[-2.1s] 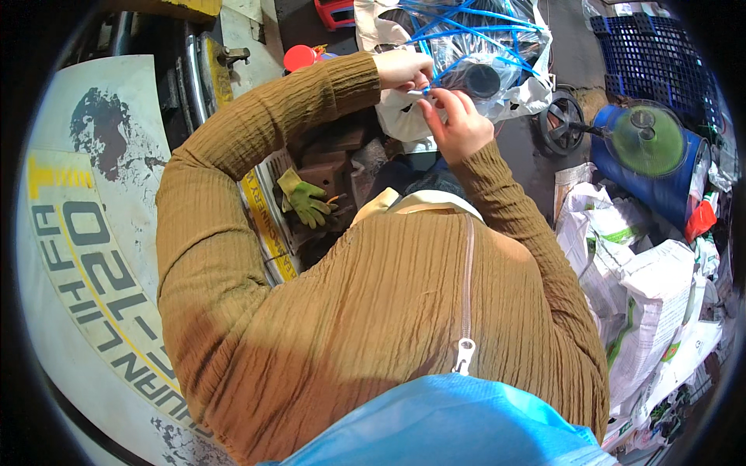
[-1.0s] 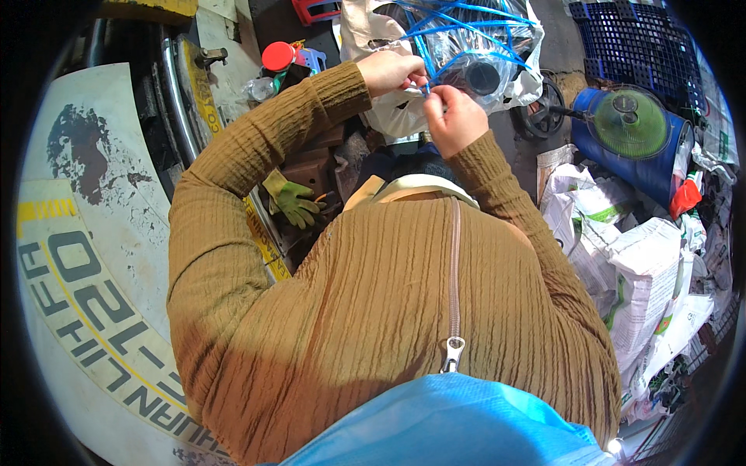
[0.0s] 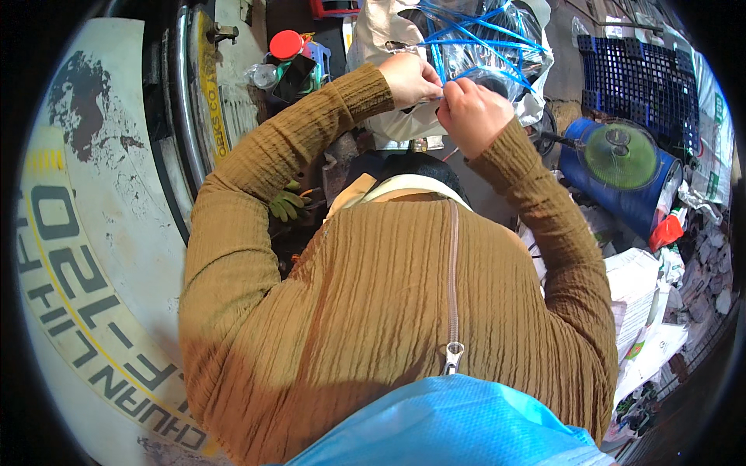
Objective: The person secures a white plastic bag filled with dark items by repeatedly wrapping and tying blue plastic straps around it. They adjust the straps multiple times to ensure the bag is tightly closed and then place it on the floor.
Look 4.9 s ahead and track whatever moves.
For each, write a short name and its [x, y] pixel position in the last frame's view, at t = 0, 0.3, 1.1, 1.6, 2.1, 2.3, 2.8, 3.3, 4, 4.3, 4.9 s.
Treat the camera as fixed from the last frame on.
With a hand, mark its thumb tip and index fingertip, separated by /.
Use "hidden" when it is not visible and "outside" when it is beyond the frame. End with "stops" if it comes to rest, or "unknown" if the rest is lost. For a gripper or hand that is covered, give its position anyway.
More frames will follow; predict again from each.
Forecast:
blue plastic strap: [464, 42] [438, 43] [457, 40] [452, 29] [452, 29] [453, 30] [454, 29] [451, 12] [452, 39] [457, 45] [459, 45]
left hand: [438, 96]/[434, 92] [436, 95]/[429, 89] [434, 90]/[433, 84] [432, 85]/[435, 82] [434, 91]/[434, 86] [434, 86]/[438, 84] [433, 92]/[428, 88] [428, 92]/[428, 82] [422, 89]/[419, 85] [426, 94]/[417, 90] [432, 91]/[421, 97]
right hand: [443, 104]/[451, 101] [450, 58]/[450, 53] [444, 109]/[445, 102] [444, 85]/[443, 82] [447, 92]/[438, 84] [452, 98]/[447, 90] [455, 91]/[450, 88] [437, 66]/[433, 66] [435, 121]/[434, 114] [428, 105]/[427, 97] [427, 106]/[430, 103]

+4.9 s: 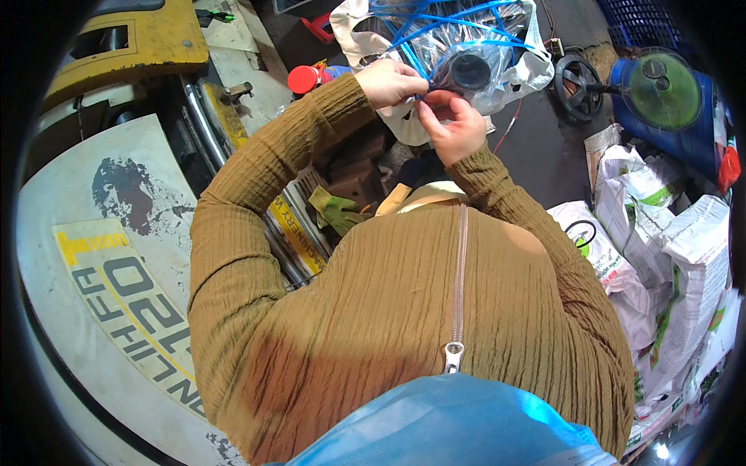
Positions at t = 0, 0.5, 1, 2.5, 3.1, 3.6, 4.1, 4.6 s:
blue plastic strap: [434, 30] [429, 31] [431, 29] [465, 13] stops
left hand: [424, 87]/[419, 96] [421, 93]/[416, 89] [422, 84]/[423, 88] [492, 55]/[462, 17] outside outside outside unknown
right hand: [425, 105]/[429, 99] [424, 99]/[424, 97] [424, 98]/[425, 94] [573, 95]/[576, 102] [610, 33]/[611, 40] outside outside outside

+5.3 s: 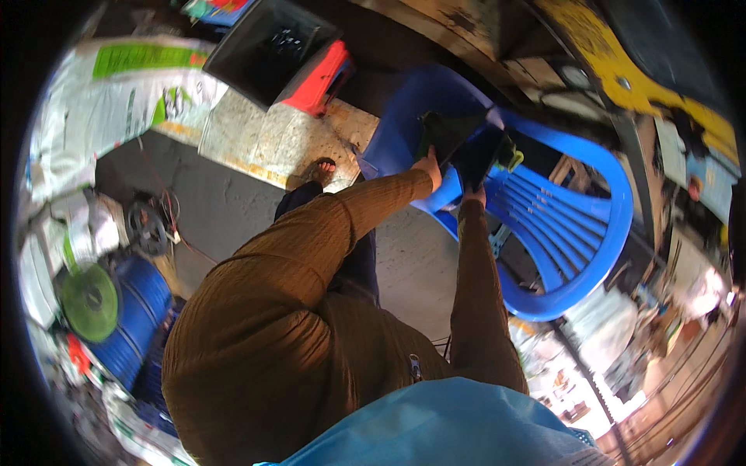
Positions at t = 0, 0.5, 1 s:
black molded plastic part: [449, 132] [289, 203] [272, 154]
black molded plastic part: [480, 154] [380, 171] [291, 133]
left hand: [436, 172]/[427, 148] [283, 253]/[279, 241] [278, 174]/[274, 172]
right hand: [466, 180]/[474, 178] [402, 216]/[408, 203] [303, 153]/[305, 146]

